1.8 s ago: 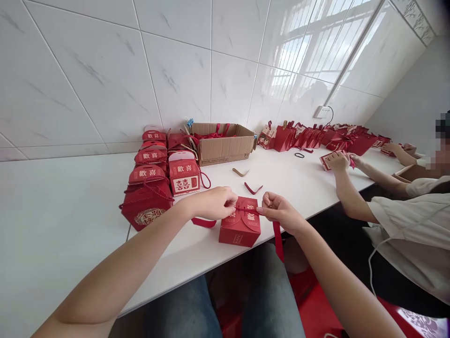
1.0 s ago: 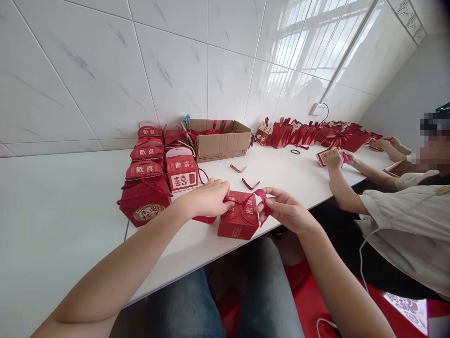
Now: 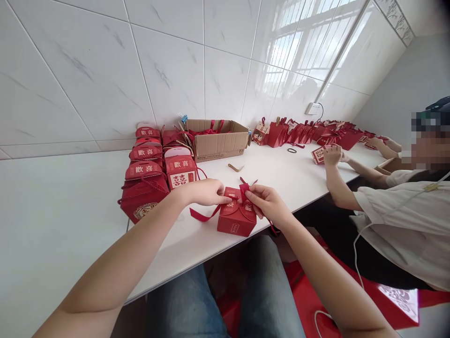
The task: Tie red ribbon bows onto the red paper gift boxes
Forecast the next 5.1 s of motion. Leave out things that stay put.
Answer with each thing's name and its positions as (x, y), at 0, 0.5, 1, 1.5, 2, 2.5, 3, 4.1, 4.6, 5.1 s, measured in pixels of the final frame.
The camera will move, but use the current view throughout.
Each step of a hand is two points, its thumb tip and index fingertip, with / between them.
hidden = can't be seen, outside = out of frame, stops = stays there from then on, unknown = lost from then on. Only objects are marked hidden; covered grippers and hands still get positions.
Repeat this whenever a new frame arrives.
red satin ribbon: (243, 193) (240, 187) (240, 190) (236, 192) (237, 192) (238, 193) (240, 197) (237, 198) stops
left hand: (230, 201)/(217, 201) (245, 185)/(251, 181) (240, 195)/(230, 195) (240, 197)/(236, 190) (238, 195)/(239, 190) (237, 195)/(231, 194) (233, 197)/(233, 200) (228, 197)/(230, 199) (226, 196)/(227, 199) (224, 194)/(227, 195)
right hand: (245, 192)/(242, 199) (239, 197)/(237, 205) (239, 194)/(240, 194) (239, 195)/(239, 194) (241, 195)/(240, 196) (240, 196)/(237, 200) (250, 193)/(245, 195) (243, 193)/(238, 191) (252, 197)/(232, 199) (250, 197)/(235, 191)

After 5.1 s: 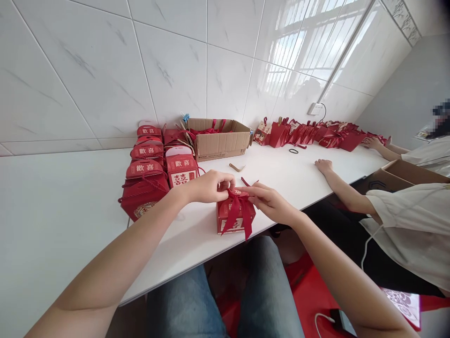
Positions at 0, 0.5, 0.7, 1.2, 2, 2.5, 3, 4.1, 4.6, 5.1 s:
left hand: (226, 195)/(229, 196) (229, 198)/(225, 198) (231, 194)/(223, 197) (234, 189)/(223, 194) (241, 190)/(223, 190) (244, 198)/(223, 190) (244, 201)/(224, 190) (241, 209)/(224, 191) (243, 193)/(223, 191) (249, 197)/(226, 193)
right hand: (252, 198)/(237, 192) (247, 200)/(247, 200) (247, 193)/(248, 196) (252, 198)/(232, 193) (255, 192)/(247, 191) (251, 191)/(255, 194) (245, 189)/(251, 190) (237, 198)/(254, 194) (243, 187)/(254, 191) (249, 189)/(263, 191)

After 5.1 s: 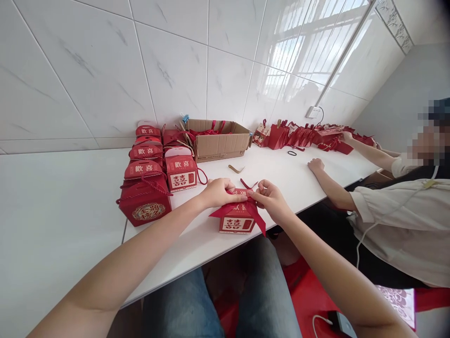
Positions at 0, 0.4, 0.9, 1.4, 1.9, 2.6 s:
left hand: (249, 199)/(225, 194) (248, 197)/(225, 194) (238, 189)/(234, 195) (237, 201)/(237, 199) (241, 185)/(238, 195) (241, 185)/(234, 194)
right hand: (249, 190)/(263, 193) (250, 191)/(267, 194) (251, 188)/(254, 188) (244, 194)/(247, 197) (240, 195)/(246, 199) (238, 199)/(240, 202)

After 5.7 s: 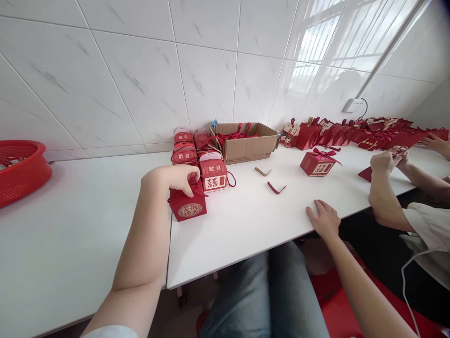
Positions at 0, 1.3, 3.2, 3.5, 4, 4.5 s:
red gift box with gold round emblem and cord handles: (188, 202) (189, 200) (224, 201) (224, 202) (229, 202) (228, 199)
red satin ribbon: hidden hidden hidden hidden (255, 103) (283, 191)
left hand: (193, 196)/(196, 185) (187, 183)/(184, 177) (219, 209)/(221, 192) (215, 207)/(219, 194) (232, 212)/(225, 195) (232, 207)/(229, 183)

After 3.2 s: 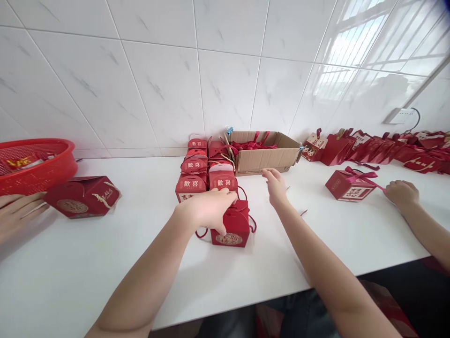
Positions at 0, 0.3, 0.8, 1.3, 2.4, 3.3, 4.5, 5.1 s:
red gift box with gold round emblem and cord handles: (231, 225) (230, 228) (235, 228) (235, 224) (238, 219) (241, 216) (233, 222) (233, 222)
red satin ribbon: hidden hidden (278, 112) (314, 244) (268, 231) (271, 233) (263, 239) (263, 239)
left hand: (223, 235)/(229, 213) (219, 234)/(226, 217) (239, 244)/(233, 217) (240, 238)/(239, 203) (240, 209)/(233, 206) (238, 177)/(232, 185) (215, 213)/(206, 219) (212, 198)/(205, 205)
right hand: (263, 170)/(261, 173) (228, 150)/(226, 142) (298, 87)/(278, 88) (310, 172)/(321, 159) (248, 200)/(243, 194) (240, 179)/(235, 187) (229, 202)/(239, 203) (224, 198)/(234, 202)

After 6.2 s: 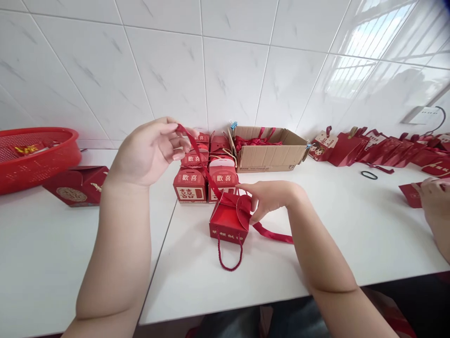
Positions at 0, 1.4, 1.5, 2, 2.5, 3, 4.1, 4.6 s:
left hand: (177, 128)/(174, 142) (186, 121)/(188, 113) (196, 114)/(191, 107) (216, 117)/(221, 109) (230, 112)/(225, 110) (225, 112)/(220, 109) (209, 101)/(204, 105) (219, 102)/(216, 94)
right hand: (256, 221)/(237, 198) (304, 136)/(300, 132) (296, 135)/(294, 128) (292, 115)/(286, 121) (277, 123)/(287, 116) (304, 113)/(288, 98) (293, 110)/(288, 107) (285, 112)/(284, 103)

